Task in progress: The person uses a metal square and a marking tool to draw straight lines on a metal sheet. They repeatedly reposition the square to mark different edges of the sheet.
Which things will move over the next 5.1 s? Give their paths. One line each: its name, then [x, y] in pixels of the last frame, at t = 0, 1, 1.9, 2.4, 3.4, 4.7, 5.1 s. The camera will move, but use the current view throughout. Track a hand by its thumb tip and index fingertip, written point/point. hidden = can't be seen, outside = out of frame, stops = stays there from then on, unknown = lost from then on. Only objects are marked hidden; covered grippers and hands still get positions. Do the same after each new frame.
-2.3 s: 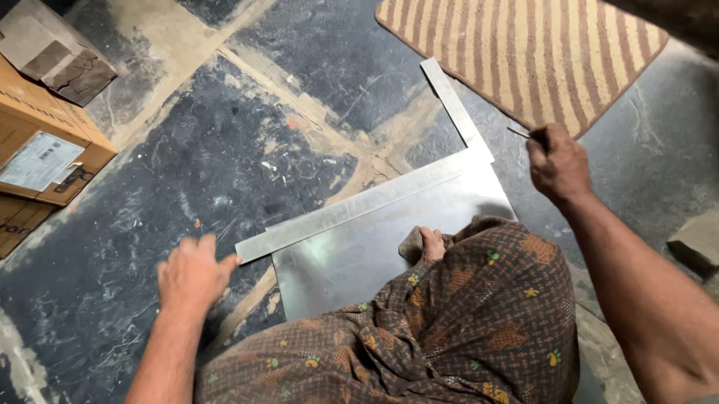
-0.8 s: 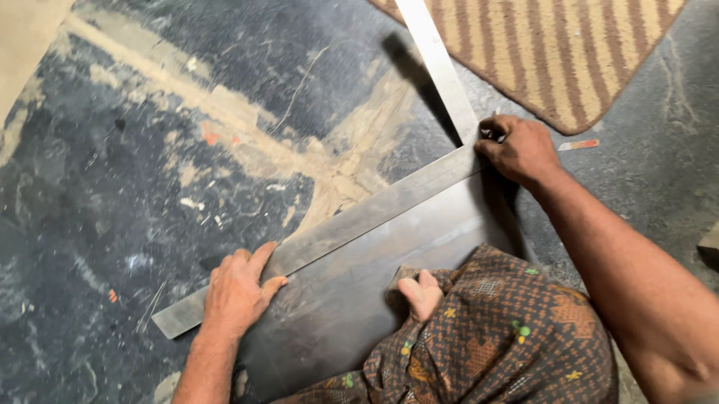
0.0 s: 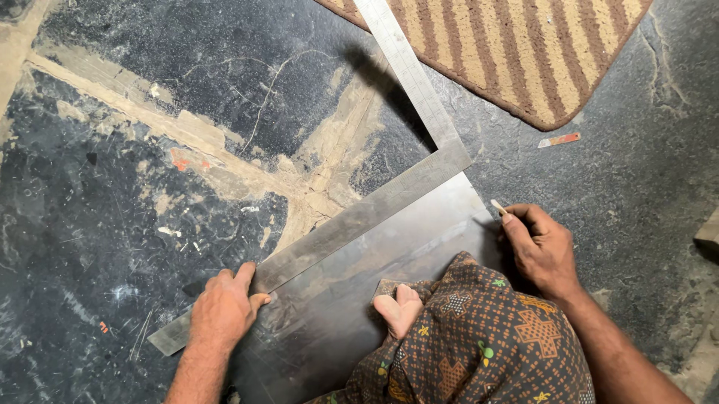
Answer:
small thin marking tool: [500, 210] [481, 192] [465, 190] [470, 189] [468, 143] [522, 155] [459, 201]
left hand: [269, 298]/[250, 267] [273, 296]/[251, 274] [271, 295]/[252, 271] [271, 295]/[252, 273] [270, 296]/[252, 268] [258, 304]/[234, 274] [259, 304]/[234, 275]
right hand: [508, 221]/[503, 216] [487, 202]/[489, 193] [460, 196]/[461, 181] [470, 195]/[471, 184] [473, 146]/[470, 143] [523, 162]/[520, 153] [459, 203]/[458, 197]

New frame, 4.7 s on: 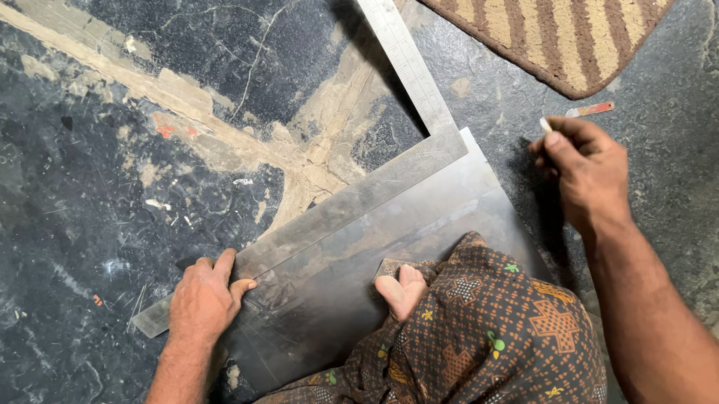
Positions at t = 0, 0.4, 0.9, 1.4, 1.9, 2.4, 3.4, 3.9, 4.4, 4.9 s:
L-shaped metal square: [326, 219] [327, 219] [330, 216] [332, 216] [331, 216] [331, 216] [307, 234] [298, 235] [293, 240] [310, 231]
small thin marking tool: [546, 127] [471, 177] [449, 179] [444, 177] [448, 178] [443, 157] [432, 108] [374, 152] [327, 188] [325, 189]
left hand: [255, 281]/[229, 250] [256, 281]/[229, 250] [255, 281]/[229, 252] [255, 282]/[230, 251] [255, 281]/[231, 250] [253, 282]/[229, 250] [233, 294]/[210, 266] [231, 294]/[210, 266] [232, 291]/[208, 265] [227, 299]/[205, 276]
right hand: [548, 136]/[544, 124] [472, 180]/[471, 173] [447, 183]/[449, 172] [442, 184]/[454, 179] [453, 187]/[452, 174] [465, 182]/[480, 178] [435, 115]/[435, 106] [364, 221]/[338, 187] [342, 219]/[341, 193] [357, 208]/[340, 186]

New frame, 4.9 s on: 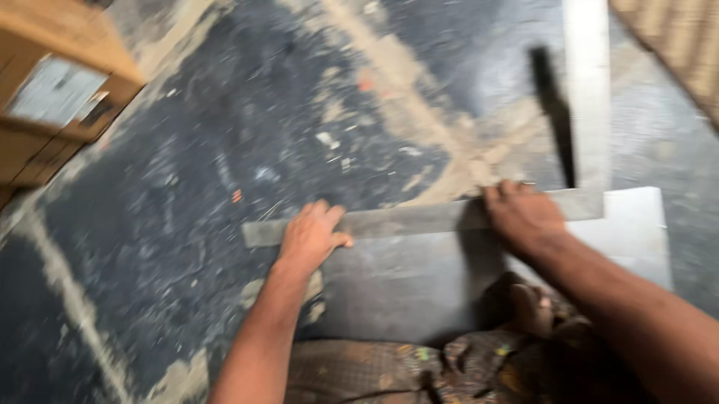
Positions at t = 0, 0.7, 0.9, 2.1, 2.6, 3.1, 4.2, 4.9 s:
L-shaped metal square: [452, 217] [414, 222] [411, 224] [406, 224] [428, 221] [428, 219] [418, 219] [424, 221]
small thin marking tool: [489, 187] [489, 186] [494, 184] [456, 186] [455, 184] [457, 182] stops
left hand: [351, 242]/[342, 215] [295, 219]/[300, 210] [295, 218]/[300, 209] [294, 223]/[296, 208] [328, 239]/[322, 217] [336, 240]/[326, 213] [332, 245]/[323, 220] [326, 246]/[315, 221]
right hand: [505, 215]/[493, 190] [480, 216]/[495, 194] [478, 212]/[493, 199] [444, 215]/[463, 202] [449, 219]/[463, 204] [459, 217]/[463, 196] [456, 219]/[465, 191] [459, 220]/[468, 197]

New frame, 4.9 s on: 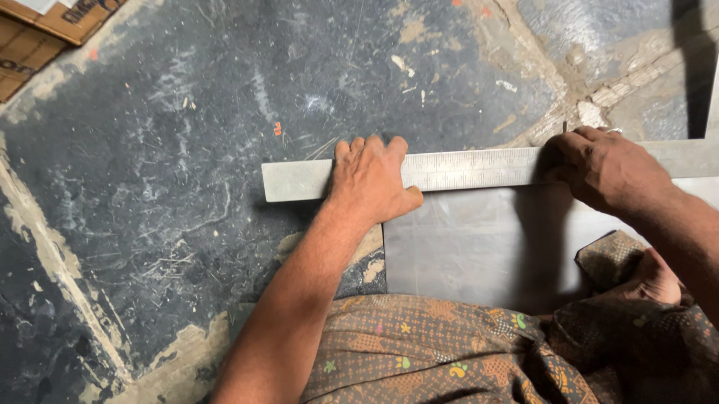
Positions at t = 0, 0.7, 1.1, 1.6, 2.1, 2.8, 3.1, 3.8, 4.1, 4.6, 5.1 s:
L-shaped metal square: [526, 166] [533, 164] [533, 164] [532, 164] [532, 164] [533, 163] [533, 164] [524, 163] [512, 164] stops
small thin marking tool: [564, 128] [561, 129] [560, 130] [559, 130] [558, 129] [558, 129] [557, 129] [561, 128] [568, 125] [555, 160] [457, 187]
left hand: [408, 190]/[392, 160] [407, 186]/[391, 158] [403, 186]/[391, 159] [402, 184]/[391, 160] [409, 185]/[395, 150] [431, 184]/[412, 155] [433, 185]/[410, 156] [409, 187]/[396, 147] [376, 182]/[373, 146] [369, 170]/[372, 144] [367, 169]/[371, 146]
right hand: [555, 170]/[565, 146] [560, 165]/[552, 144] [563, 164]/[551, 145] [560, 162]/[551, 145] [561, 164]/[551, 148] [552, 168]/[548, 141] [551, 170]/[550, 144] [558, 173]/[555, 140] [557, 167]/[562, 146] [537, 169]/[544, 158] [462, 192]/[463, 183]

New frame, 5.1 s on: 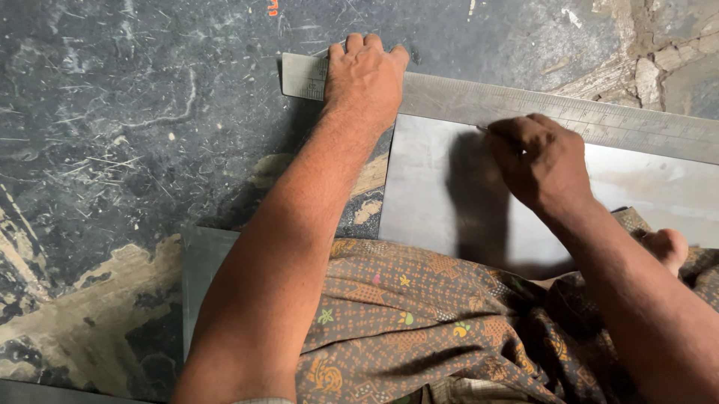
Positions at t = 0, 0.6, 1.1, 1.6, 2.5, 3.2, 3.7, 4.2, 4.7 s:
L-shaped metal square: [556, 117] [554, 114] [553, 114] [553, 115] [553, 115] [557, 115] [555, 113] [596, 120] [346, 81]
small thin marking tool: [488, 131] [486, 118] [485, 124] [491, 135] [481, 133] [483, 131] [498, 110] [515, 85] [536, 56]
left hand: [382, 89]/[392, 60] [382, 92]/[392, 57] [383, 91]/[393, 58] [381, 92]/[393, 60] [383, 89]/[394, 57] [382, 92]/[391, 58] [387, 73]/[396, 58] [399, 109]/[396, 66] [337, 117]/[345, 49]
right hand: [493, 138]/[494, 128] [482, 121]/[492, 119] [479, 129]/[486, 124] [488, 142]/[492, 128] [471, 133]/[480, 135] [478, 141]/[486, 137] [544, 138]/[544, 136] [707, 63]/[711, 65] [543, 69]/[536, 78]

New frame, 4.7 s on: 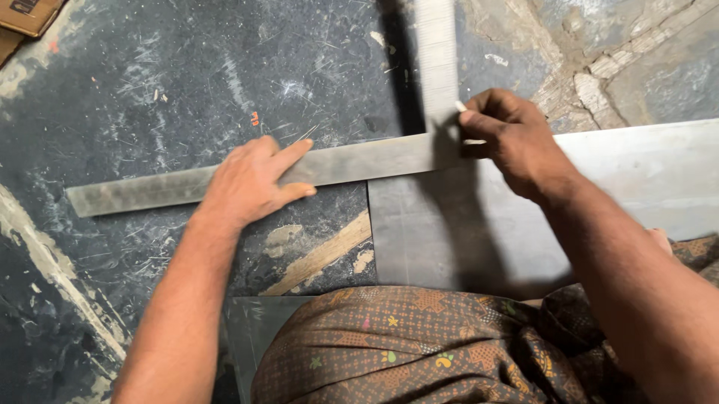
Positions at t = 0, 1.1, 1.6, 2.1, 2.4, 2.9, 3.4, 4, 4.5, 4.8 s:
L-shaped metal square: [309, 168] [293, 175] [289, 176] [282, 176] stops
small thin marking tool: [462, 108] [489, 172] [412, 189] [411, 186] [411, 182] [412, 183] [416, 181] [400, 185] stops
right hand: [470, 117]/[468, 124] [492, 185]/[488, 173] [413, 201]/[416, 189] [408, 195]/[413, 184] [410, 188]/[423, 188] [413, 192]/[417, 182] [417, 188]/[427, 185] [400, 192]/[407, 186] [401, 191]/[410, 187] [405, 211]/[415, 212]

